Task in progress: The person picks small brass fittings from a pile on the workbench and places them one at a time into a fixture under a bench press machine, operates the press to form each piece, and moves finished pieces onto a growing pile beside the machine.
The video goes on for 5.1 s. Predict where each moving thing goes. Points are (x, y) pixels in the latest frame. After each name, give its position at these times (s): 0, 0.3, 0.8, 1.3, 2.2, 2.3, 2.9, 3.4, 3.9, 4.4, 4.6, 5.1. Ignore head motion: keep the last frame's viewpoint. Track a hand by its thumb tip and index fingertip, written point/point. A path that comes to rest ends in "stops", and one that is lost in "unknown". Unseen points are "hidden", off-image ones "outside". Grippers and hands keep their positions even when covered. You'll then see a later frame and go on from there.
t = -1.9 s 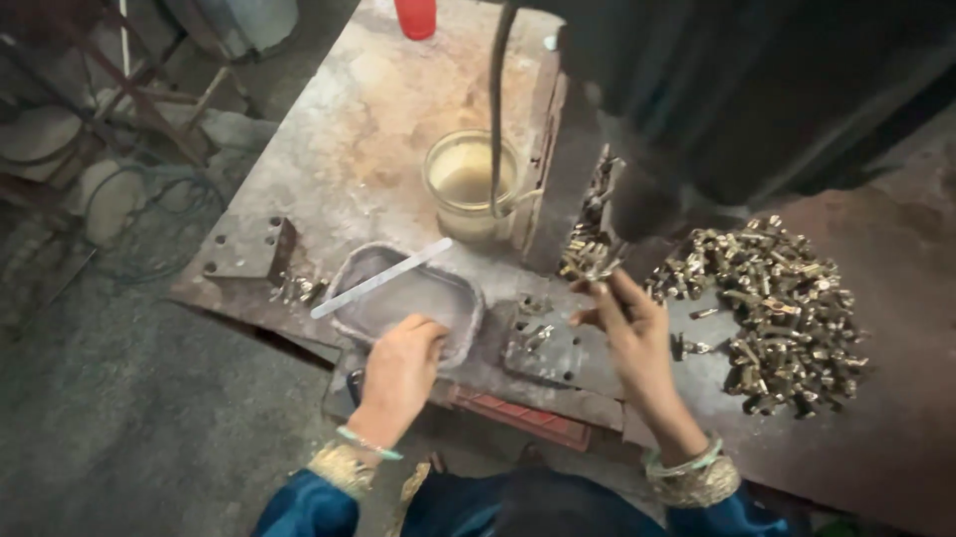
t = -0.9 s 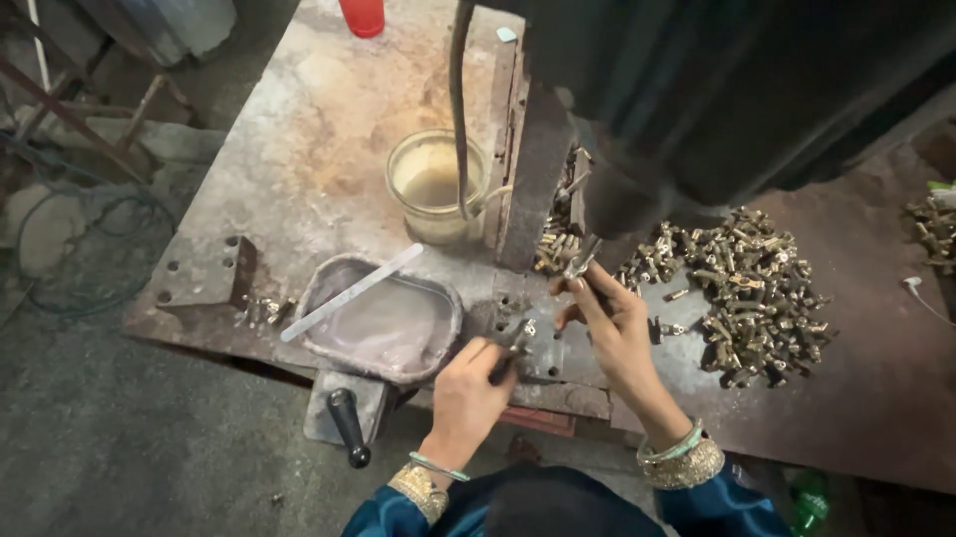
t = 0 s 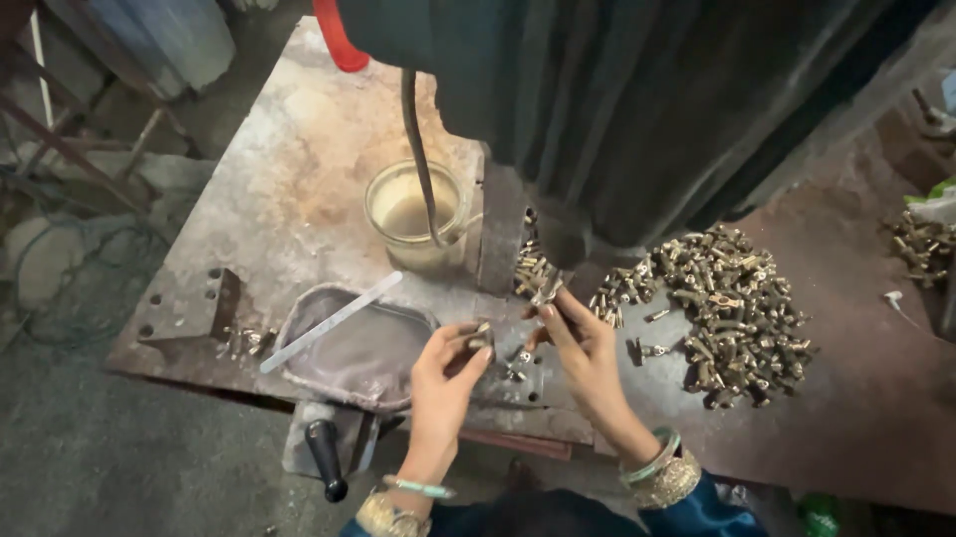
dark metal holder tool: (568, 316) (565, 317) (563, 320) (569, 345) (538, 336) (535, 346) (566, 315) (563, 311) (571, 315) (560, 313) (564, 309) (576, 299)
small brass fitting: (547, 292) (544, 292) (544, 298) (547, 323) hidden hidden hidden hidden hidden hidden hidden hidden
small brass fitting: (478, 337) (483, 366) (475, 372) (480, 358) (489, 333) (512, 344) (542, 298) (544, 292) (552, 291) (538, 293) (538, 296) (548, 290)
few brass fittings: (254, 342) (254, 342) (254, 342) (254, 342) (254, 342) (254, 342) (254, 342) (254, 342) (228, 328) (475, 401) (502, 360) (505, 351)
left hand: (490, 355)/(479, 330) (481, 372)/(469, 347) (472, 375)/(465, 348) (491, 334)/(505, 313) (486, 357)/(483, 335) (515, 364)/(501, 336) (451, 316)/(444, 286) (217, 366)/(207, 353) (242, 334)/(233, 327) (467, 393)/(477, 384) (495, 384)/(498, 358) (506, 379)/(496, 345)
right hand: (545, 313)/(536, 282) (544, 314)/(534, 283) (545, 313)/(534, 287) (556, 341)/(548, 315) (536, 366)/(520, 338) (533, 362)/(524, 336) (545, 312)/(527, 290) (545, 308)/(534, 289) (550, 306)/(542, 281) (540, 307)/(526, 292) (543, 308)/(523, 292) (555, 302)/(531, 289)

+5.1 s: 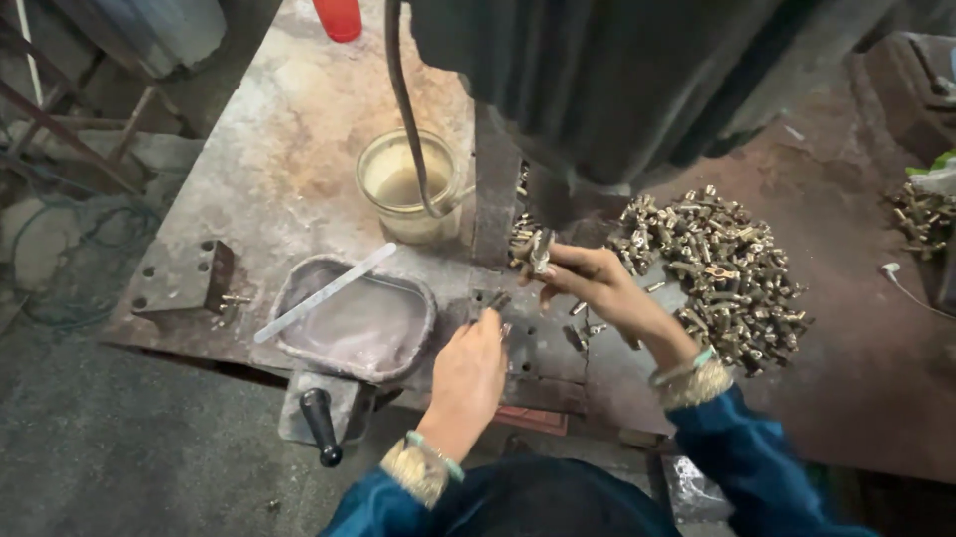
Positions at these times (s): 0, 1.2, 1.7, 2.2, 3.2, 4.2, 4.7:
dark metal holder tool: (568, 267) (558, 283) (560, 289) (556, 288) (552, 289) (550, 297) (652, 290)
thin applicator stick: hidden (411, 355) (478, 367) (502, 378) stops
small brass fitting: (539, 258) (538, 260) (540, 264) (534, 264) (529, 269) (528, 277) (628, 303)
small brass fitting: hidden hidden hidden hidden (475, 346) (445, 266) hidden
left hand: (499, 350)/(489, 317) (396, 357)/(401, 352) (470, 371)/(467, 359) (493, 348)/(477, 340) (468, 348)/(459, 321) (447, 266)/(422, 216) (477, 313)/(495, 291)
right hand: (547, 269)/(523, 258) (536, 278)/(524, 256) (537, 281)/(528, 255) (533, 279)/(520, 258) (530, 283)/(516, 256) (529, 288)/(518, 261) (641, 318)/(632, 291)

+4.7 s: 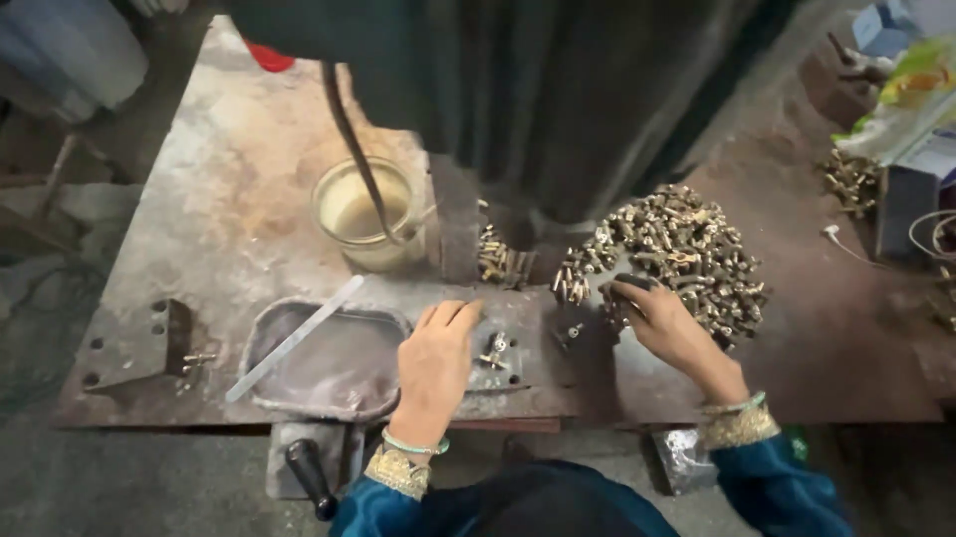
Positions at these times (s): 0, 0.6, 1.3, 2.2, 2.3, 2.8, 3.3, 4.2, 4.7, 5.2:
dark metal holder tool: (632, 282) (629, 289) (661, 212) (624, 140) (611, 247) (527, 327) (539, 296) (547, 300) (535, 292) (539, 291)
small brass fitting: hidden hidden hidden hidden hidden (511, 339) (510, 281) (522, 279) (507, 283) (508, 284)
small brass fitting: (199, 359) (199, 359) (199, 359) (199, 359) (199, 359) (199, 359) (199, 359) (141, 382) (501, 388) hidden
handful of brass fittings: (617, 320) (622, 317) (648, 214) (605, 93) (605, 93) hidden hidden hidden hidden hidden
left hand: (465, 334)/(480, 309) (491, 348)/(493, 330) (497, 368)/(495, 349) (477, 411)/(471, 393) (481, 392)/(477, 375) (522, 349)/(507, 331) (481, 322)/(451, 288) (166, 389)/(155, 388) (485, 397)/(489, 377) (483, 381)/(489, 359)
right hand: (626, 311)/(613, 285) (642, 323)/(613, 297) (633, 235)/(622, 222) (615, 163)/(600, 150) (608, 263)/(585, 254) (520, 345)/(513, 325) (529, 293)/(523, 271) (521, 295)/(512, 272) (516, 293)/(495, 283) (516, 299)/(493, 293)

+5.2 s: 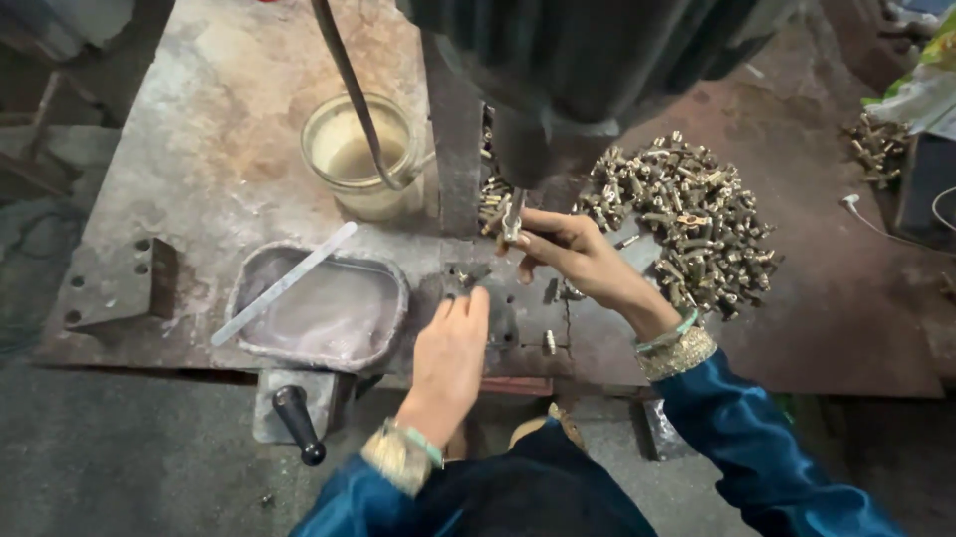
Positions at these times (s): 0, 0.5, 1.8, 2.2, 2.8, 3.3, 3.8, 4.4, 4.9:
dark metal holder tool: (544, 234) (541, 237) (537, 252) (537, 249) (535, 255) (534, 258) (532, 257) (540, 252) (643, 291)
thin applicator stick: hidden hidden (371, 338) (448, 336) (487, 351) (487, 351) (487, 351) hidden hidden
small brass fitting: (512, 225) (512, 224) (516, 229) (514, 227) (513, 231) (509, 235) (506, 233) (516, 227) (616, 295)
small brass fitting: hidden hidden hidden hidden hidden hidden (447, 280) (462, 236) (403, 226)
left hand: (481, 328)/(488, 306) (548, 351)/(542, 338) (375, 341)/(372, 334) (455, 342)/(445, 332) (490, 314)/(489, 286) (461, 274)/(467, 250) (461, 291)/(446, 269) (456, 254)/(433, 197) (481, 282)/(482, 267)
right hand: (519, 241)/(496, 235) (519, 238)/(496, 227) (513, 246)/(506, 216) (512, 246)/(501, 223) (513, 248)/(499, 225) (511, 250)/(498, 227) (511, 251)/(497, 227) (518, 257)/(506, 230) (621, 309)/(619, 284)

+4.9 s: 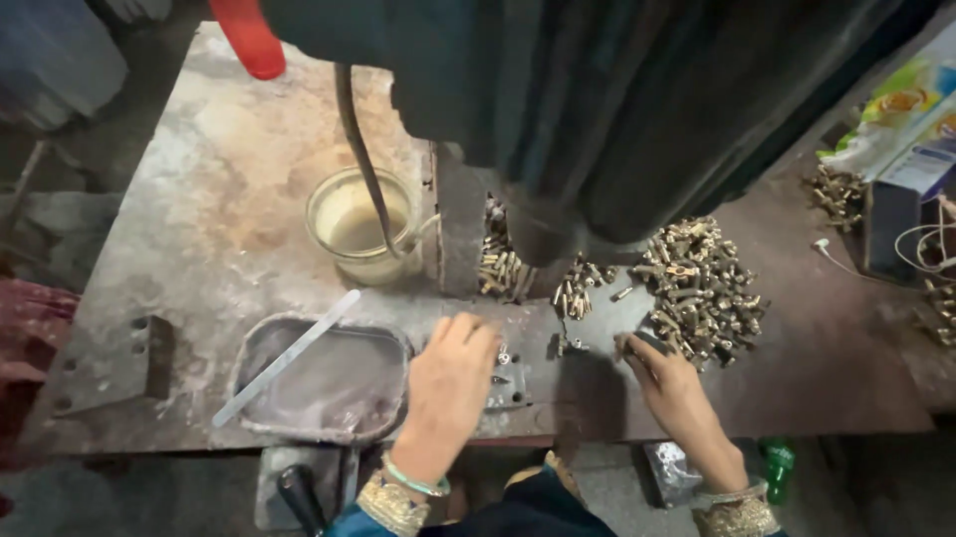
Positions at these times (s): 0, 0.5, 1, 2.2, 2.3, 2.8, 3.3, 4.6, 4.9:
dark metal holder tool: (647, 343) (593, 324) (580, 345) (554, 324) (555, 317) (551, 313) (553, 317) (543, 321) (545, 320)
small brass fitting: (429, 310) (378, 300) (336, 292) (525, 304) (527, 299) stops
left hand: (495, 348)/(495, 333) (511, 363)/(514, 345) (366, 285)/(354, 257) (523, 342)/(514, 303) (569, 398)/(554, 336) (679, 395)/(652, 311) (471, 401)/(457, 362) (482, 385)/(491, 357) (483, 387)/(490, 357)
right hand: (627, 362)/(623, 337) (575, 349)/(571, 325) (545, 377)/(536, 337) (528, 315)/(519, 286) (528, 313)/(515, 289) (562, 308)/(531, 284) (529, 316)/(512, 293) stops

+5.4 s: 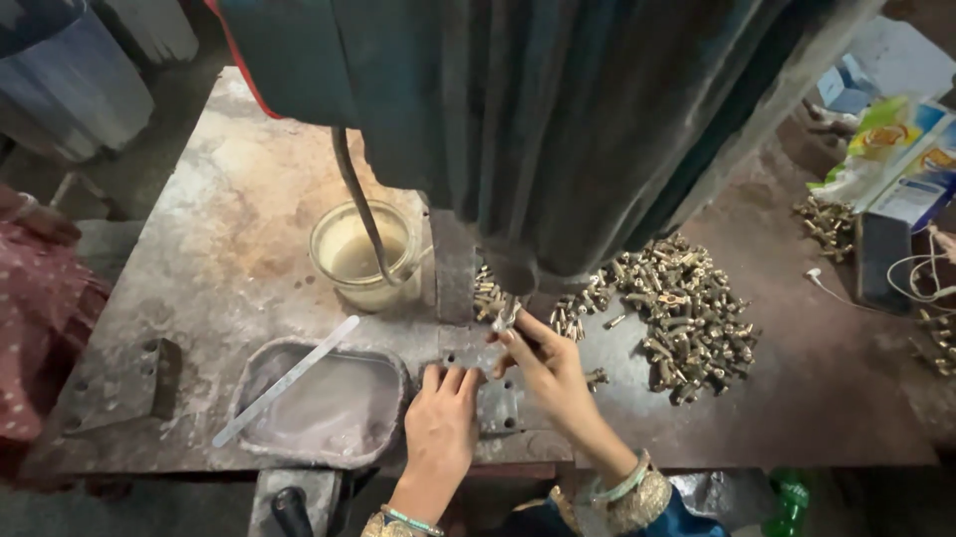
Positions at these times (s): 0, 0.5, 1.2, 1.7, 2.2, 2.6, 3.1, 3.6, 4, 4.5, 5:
dark metal holder tool: (527, 340) (533, 342) (537, 342) (608, 339) (618, 356) hidden hidden hidden hidden (606, 399) (574, 416)
small brass fitting: (505, 319) (508, 321) (507, 320) (580, 337) (601, 349) (711, 171) (702, 179) (693, 187) stops
small brass fitting: hidden (467, 388) (470, 340) hidden hidden hidden hidden hidden hidden (524, 410) (554, 413)
left hand: (466, 406)/(477, 377) (468, 401)/(457, 371) (459, 359)/(436, 313) (467, 378)/(472, 355) (464, 388)/(465, 363) (461, 402)/(456, 377) (472, 416)/(467, 395) (472, 433)/(473, 413) (481, 435)/(485, 414) (525, 428)/(534, 398) (541, 374)/(544, 362)
right hand: (506, 337)/(494, 313) (511, 338)/(499, 314) (515, 342)/(502, 312) (587, 360)/(579, 334) (601, 368)/(603, 333) (691, 183)/(700, 176) (684, 172)/(685, 148) (614, 258)/(617, 251) (612, 318)/(604, 307) (591, 406)/(589, 378) (573, 419)/(559, 404)

